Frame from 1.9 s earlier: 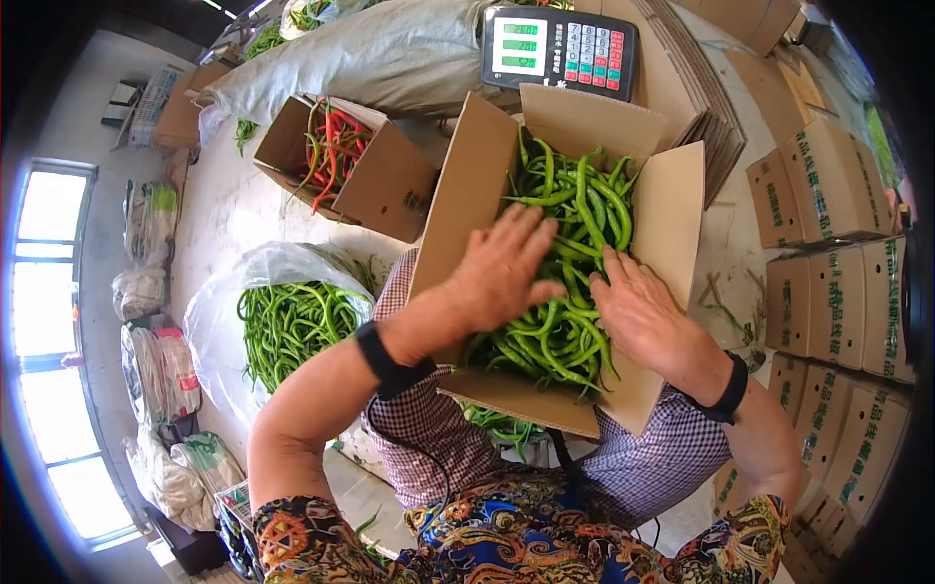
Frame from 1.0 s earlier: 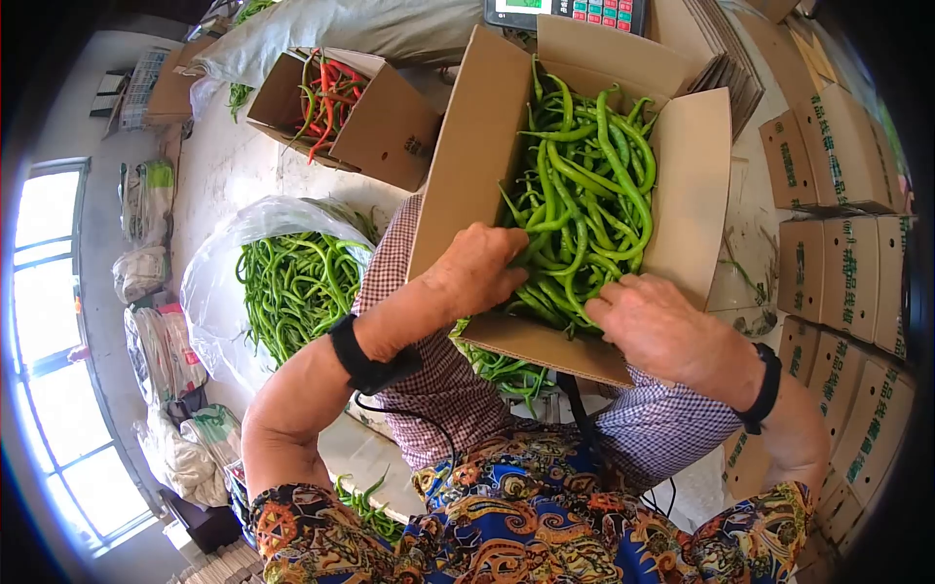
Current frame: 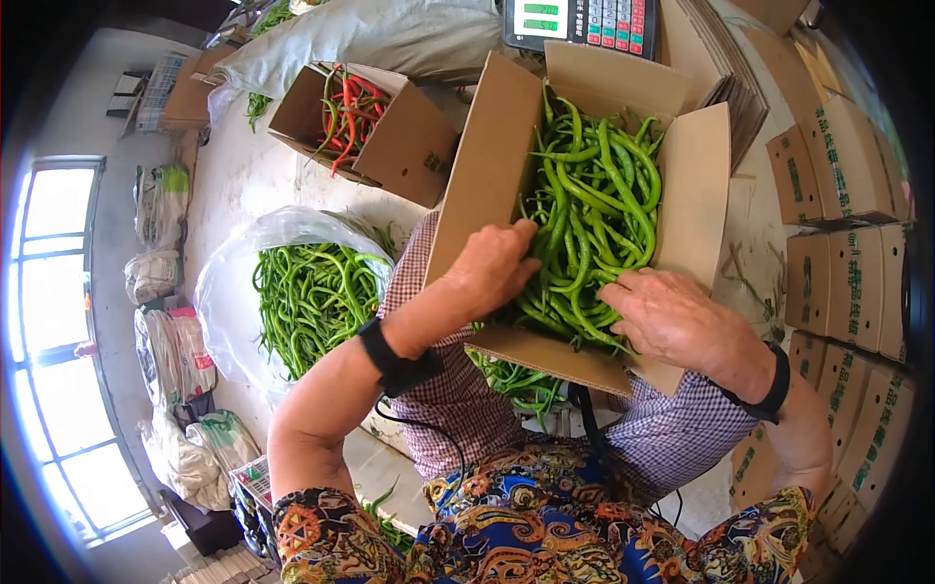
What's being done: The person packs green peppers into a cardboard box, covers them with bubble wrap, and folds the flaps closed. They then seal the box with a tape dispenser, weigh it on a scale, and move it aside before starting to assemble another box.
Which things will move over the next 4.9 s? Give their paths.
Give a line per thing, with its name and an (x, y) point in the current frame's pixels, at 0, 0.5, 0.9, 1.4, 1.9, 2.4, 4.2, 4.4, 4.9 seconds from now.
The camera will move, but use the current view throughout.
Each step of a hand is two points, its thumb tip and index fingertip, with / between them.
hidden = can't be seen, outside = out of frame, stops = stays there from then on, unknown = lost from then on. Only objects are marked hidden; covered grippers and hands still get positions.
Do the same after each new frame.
bubble wrap sheet: hidden hidden hidden hidden hidden (709, 507) (744, 331) (732, 347) (683, 238)
left hand: (531, 257)/(528, 230) (531, 218)/(523, 215) (538, 220)/(534, 197) (473, 187)/(461, 143) (463, 249)/(466, 210) (572, 484)/(602, 463) (834, 267)/(820, 233) (874, 353)/(853, 293) (725, 440)/(673, 199)
right hand: (619, 323)/(618, 305) (603, 316)/(597, 296) (687, 318)/(676, 270) (695, 359)/(685, 326) (810, 361)/(797, 339) (657, 469)/(661, 459) (751, 526)/(758, 517) (778, 518)/(812, 497) (825, 350)/(764, 272)

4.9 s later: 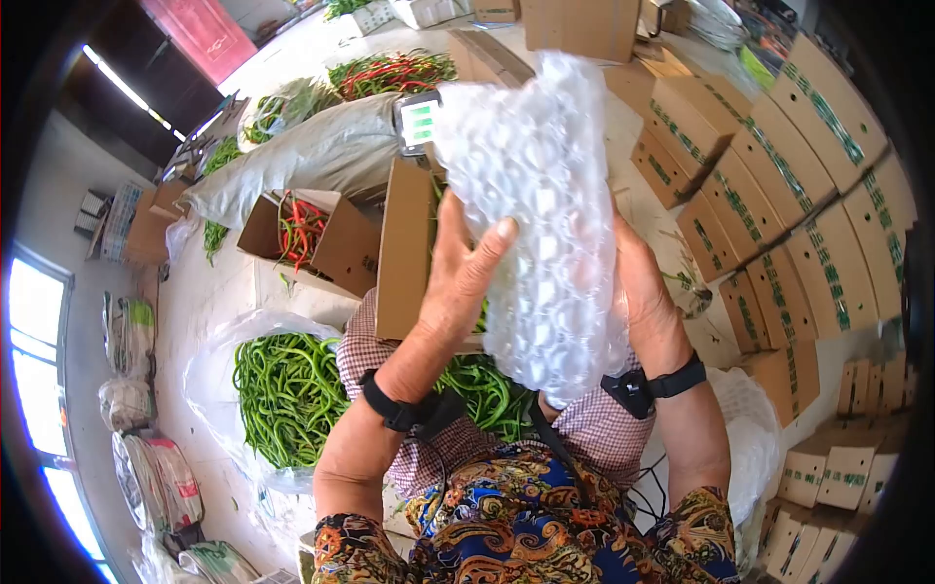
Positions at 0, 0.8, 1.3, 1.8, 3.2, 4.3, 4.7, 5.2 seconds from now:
cardboard box of green peppers: (416, 255) (416, 255) (416, 255) (416, 255) (428, 182) (446, 230) (451, 231) (460, 230)
bubble wrap sheet: (538, 226) (562, 256) (498, 260) (507, 258) (490, 270) (503, 285) (507, 276) (515, 267)
left hand: (525, 231)/(469, 175) (513, 225)/(520, 233) (449, 251)/(454, 258) (463, 233)/(477, 250) (441, 182)/(437, 153) (488, 237)/(479, 199) (492, 238)/(479, 200) (470, 303)/(485, 226)
right hand: (609, 193)/(558, 192) (561, 232)/(572, 213) (447, 232)/(436, 200) (451, 203)/(455, 171) (446, 271)/(445, 227) (491, 365)/(475, 304) (499, 332)/(482, 308) (499, 322)/(504, 295)

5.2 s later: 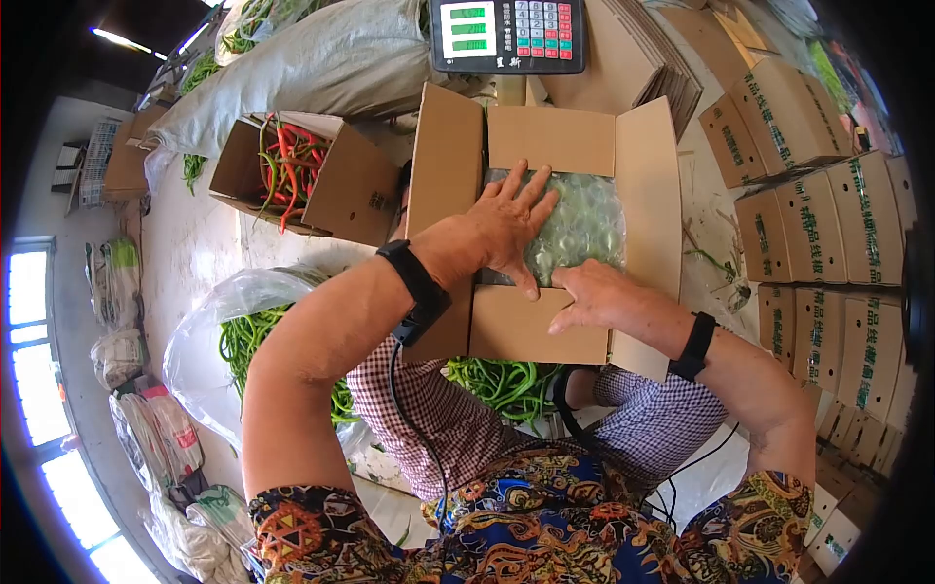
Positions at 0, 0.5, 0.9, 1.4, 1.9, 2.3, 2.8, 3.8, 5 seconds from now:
bubble wrap sheet: (562, 226) (565, 230) (560, 231) (560, 232) (557, 231) (557, 231) (556, 238) (550, 234) (558, 255)
left hand: (523, 298)/(551, 192) (525, 297)/(550, 194) (526, 299)/(548, 193) (522, 301)/(550, 199) (520, 299)/(545, 197) (522, 296)/(548, 198) (537, 418)/(577, 361) (521, 284)/(553, 229) (560, 259)/(557, 159)
right hand: (558, 330)/(564, 289) (584, 292)/(580, 281) (610, 299)/(603, 277) (614, 336)/(601, 290) (643, 284)/(645, 252) (667, 301)/(663, 265) (626, 303)/(621, 298) (612, 322)/(607, 305) (613, 337)/(611, 330)

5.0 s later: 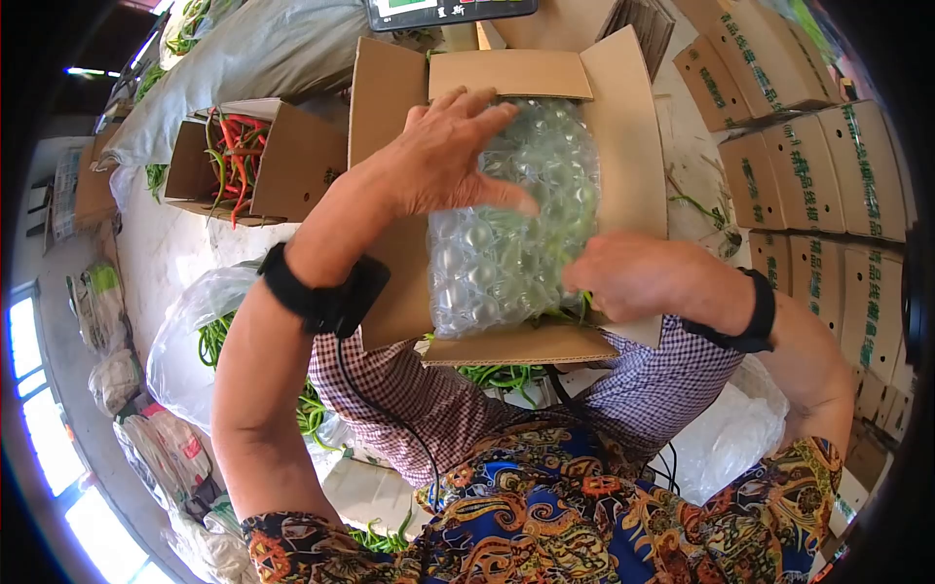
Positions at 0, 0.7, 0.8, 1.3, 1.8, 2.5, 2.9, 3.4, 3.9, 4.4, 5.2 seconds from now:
cardboard box of green peppers: (508, 197) (512, 187) (510, 184) (513, 185) (512, 181) (513, 192) (477, 191) (517, 191) (509, 185) (512, 176) (469, 185)
bubble wrap sheet: (514, 212) (480, 186) stops
left hand: (522, 216)/(509, 103) (517, 309)/(523, 240) (517, 292)/(519, 226) (505, 67)/outside (516, 199)/(518, 93) unknown
right hand: (594, 299)/(592, 291) (569, 246)/(568, 233) (562, 234)/(566, 218) (542, 308)/(533, 254) (541, 305)/(531, 254) (654, 207)/(669, 193) (529, 226)/(551, 210) (533, 223)/(544, 209) (558, 191)/(565, 174) (543, 156)/(553, 130) (447, 56)/(452, 48)

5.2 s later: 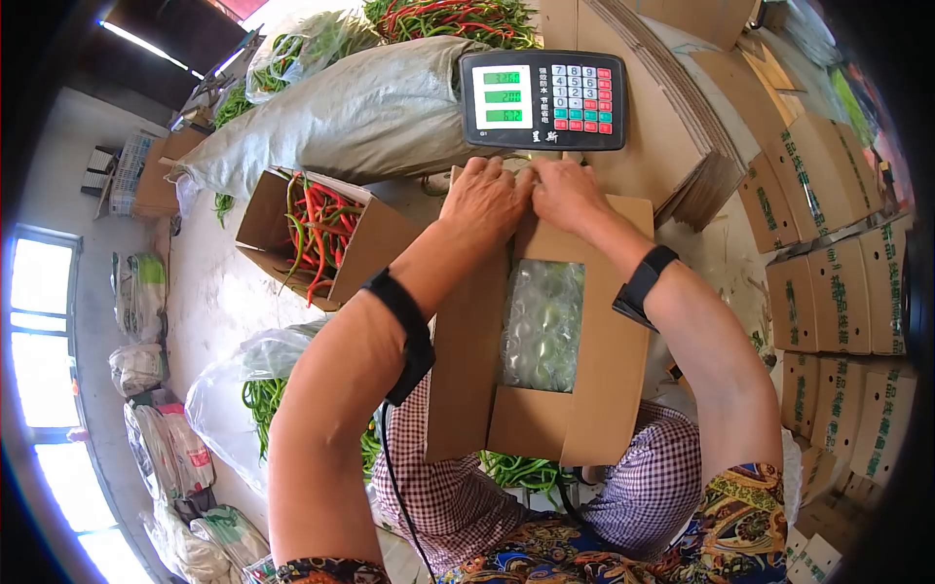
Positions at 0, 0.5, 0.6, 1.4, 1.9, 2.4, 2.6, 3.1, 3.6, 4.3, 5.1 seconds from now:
cardboard box of green peppers: (541, 324) (540, 325) (540, 323) (542, 322) (576, 325) (573, 333) (574, 336) (576, 336) (592, 324) (587, 323) (584, 350)
left hand: (512, 196)/(530, 168) (507, 196)/(514, 188) (510, 206)/(515, 197) (517, 295)/(530, 275) (587, 261)/(553, 197) (589, 263)/(571, 207) (600, 273)/(577, 213) (608, 251)/(592, 195) (619, 233)/(614, 192) (611, 232)/(610, 193) (652, 337)/(648, 338)
right hand: (537, 189)/(541, 179) (554, 206)/(540, 188) (556, 209)/(541, 190) (522, 239)/(544, 195) (564, 199)/(554, 171) (590, 207)/(588, 180) (602, 214)/(595, 179) (613, 200)/(607, 183) (723, 410)/(733, 405) (678, 393)/(695, 373) (660, 392)/(695, 321)

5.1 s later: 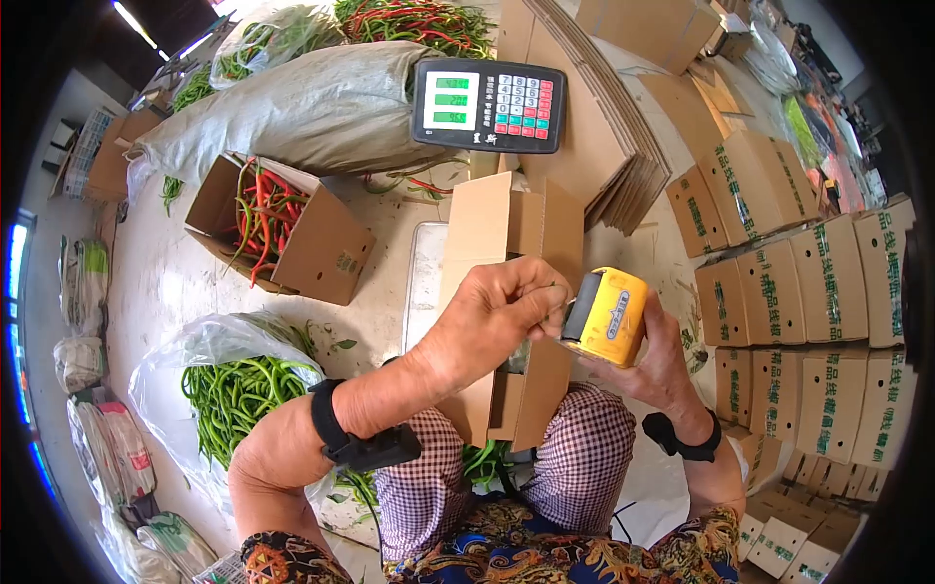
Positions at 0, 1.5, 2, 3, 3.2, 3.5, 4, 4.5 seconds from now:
cardboard box of green peppers: (508, 307) (518, 314) (496, 298) (507, 318) (510, 319) (511, 318) (512, 313) (500, 323)
yellow tape dispenser: (606, 317) (561, 321) (548, 327) (637, 344) (621, 339) (603, 339) (609, 331) (591, 332)
left hand: (568, 291)/(567, 299) (446, 303)/(440, 297) (486, 190)/(477, 157) (568, 238)/(578, 226) (567, 240)/(576, 225) (407, 187)/(411, 169) (440, 250)/(445, 243) (445, 267)/(461, 277)
right hand: (584, 357)/(613, 292) (554, 335)/(547, 278) (554, 327)/(555, 276) (643, 346)/(646, 304) (622, 343)/(626, 309) (597, 347)/(604, 312) (595, 346)/(601, 306) (589, 347)/(593, 309)

